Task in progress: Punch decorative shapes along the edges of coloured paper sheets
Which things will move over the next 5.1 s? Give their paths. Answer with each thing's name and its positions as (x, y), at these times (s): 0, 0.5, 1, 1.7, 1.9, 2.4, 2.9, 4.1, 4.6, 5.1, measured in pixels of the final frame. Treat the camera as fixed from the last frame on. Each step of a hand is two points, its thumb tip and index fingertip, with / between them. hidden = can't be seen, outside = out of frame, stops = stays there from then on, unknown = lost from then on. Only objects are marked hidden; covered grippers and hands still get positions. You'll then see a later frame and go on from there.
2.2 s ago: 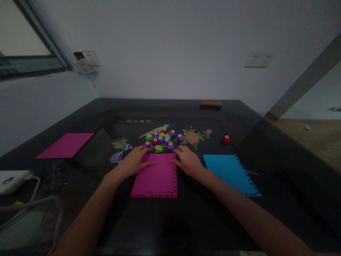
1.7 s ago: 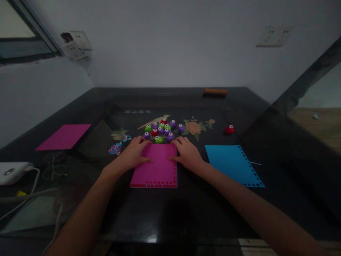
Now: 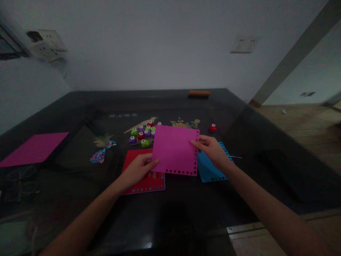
pink paper sheet with punched edges: (175, 149) (179, 148) (179, 147) (182, 149) (184, 149) (188, 143) (201, 131) (196, 136) stops
left hand: (162, 160)/(158, 169) (164, 159)/(162, 168) (163, 158)/(161, 168) (165, 160)/(163, 170) (167, 161)/(165, 171) (149, 148)/(152, 150) (138, 134)/(139, 131) (135, 143)/(134, 137) (137, 140)/(136, 134) (138, 141)/(138, 135)
right hand: (191, 143)/(187, 139) (191, 155)/(188, 155) (190, 159)/(190, 162) (190, 161)/(189, 162) (189, 162)/(191, 163) (192, 155)/(191, 155) (202, 144)/(200, 142) (198, 149)/(196, 146) stops

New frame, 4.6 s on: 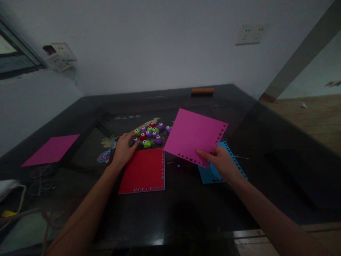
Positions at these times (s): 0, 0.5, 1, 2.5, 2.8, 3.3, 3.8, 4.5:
pink paper sheet with punched edges: (196, 137) (195, 137) (195, 136) (202, 132) (203, 132) (201, 132) (201, 137) (194, 140)
small purple craft punch: (135, 142) (136, 142) (135, 142) (171, 160) (171, 162) (171, 161) (170, 161) (167, 159)
left hand: (138, 141)/(138, 135) (140, 142)/(140, 136) (138, 143)/(137, 141) (175, 164)/(174, 154) (176, 167)/(174, 156) (176, 167)/(174, 156) (175, 166)/(174, 157) (170, 159)/(170, 157)
right hand: (197, 151)/(195, 147) (197, 151)/(195, 148) (197, 150)/(195, 148) (199, 150)/(198, 145) (198, 151)/(198, 148) (198, 151)/(197, 148) (198, 154)/(197, 151) (191, 157)/(193, 144)

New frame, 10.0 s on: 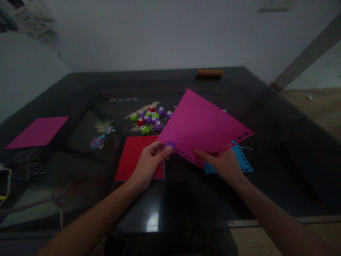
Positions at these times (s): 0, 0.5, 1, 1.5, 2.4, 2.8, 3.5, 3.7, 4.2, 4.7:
left hand: (172, 148)/(173, 143) (173, 147)/(174, 142) (173, 147)/(174, 140) (172, 148)/(173, 142) (173, 147)/(173, 142) (172, 148)/(173, 143) (172, 147)/(173, 143) (172, 148)/(174, 143) (174, 147)/(176, 142) (178, 153)/(176, 147)
right hand: (195, 148)/(200, 132) (195, 149)/(198, 136) (195, 149)/(198, 138) (195, 149)/(199, 136) (195, 150)/(198, 139) (195, 150)/(199, 135) (195, 150)/(201, 133) (195, 150)/(201, 132) (196, 148)/(204, 130) (199, 145)/(206, 125)

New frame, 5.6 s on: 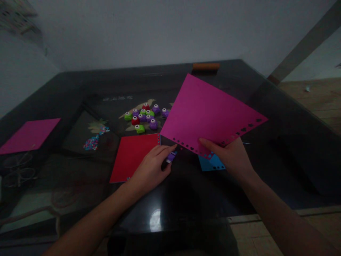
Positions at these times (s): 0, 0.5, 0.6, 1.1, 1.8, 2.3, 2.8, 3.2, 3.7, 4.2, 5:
pink paper sheet with punched edges: (208, 117) (213, 113) (210, 116) (238, 105) (259, 119) (265, 121) (288, 115) (284, 115) (258, 127) (223, 144) (221, 145)
small purple craft punch: (172, 156) (169, 153) (170, 151) (164, 144) (186, 127) (204, 106) (208, 106) (212, 106) stops
left hand: (167, 162)/(179, 147) (169, 159)/(176, 148) (170, 157)/(176, 146) (168, 145)/(172, 138) (190, 133)/(191, 124) (209, 107)/(207, 103) unknown
right hand: (200, 138)/(205, 120) (207, 131)/(210, 119) (208, 131)/(210, 121) (244, 115)/(239, 111) (270, 126)/(268, 123) (275, 127)/(272, 124) (282, 125)/(285, 122) (280, 126)/(283, 123) (274, 128)/(272, 125) (239, 139)/(239, 133) (232, 141)/(233, 134)

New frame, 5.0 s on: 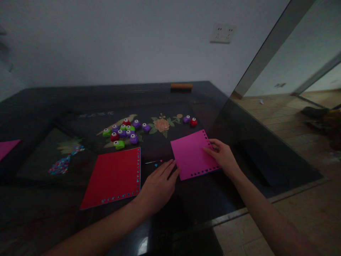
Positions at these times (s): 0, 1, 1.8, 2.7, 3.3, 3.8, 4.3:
left hand: (172, 180)/(181, 169) (172, 180)/(181, 170) (172, 180)/(180, 169) (171, 181)/(182, 170) (164, 173)/(176, 163) (97, 152)/(103, 150) (111, 168)/(112, 152)
right hand: (203, 149)/(204, 142) (207, 150)/(206, 143) (207, 150)/(205, 143) (208, 151)/(206, 144) (208, 148)/(208, 143) (192, 145)/(192, 142) (134, 160)/(135, 145)

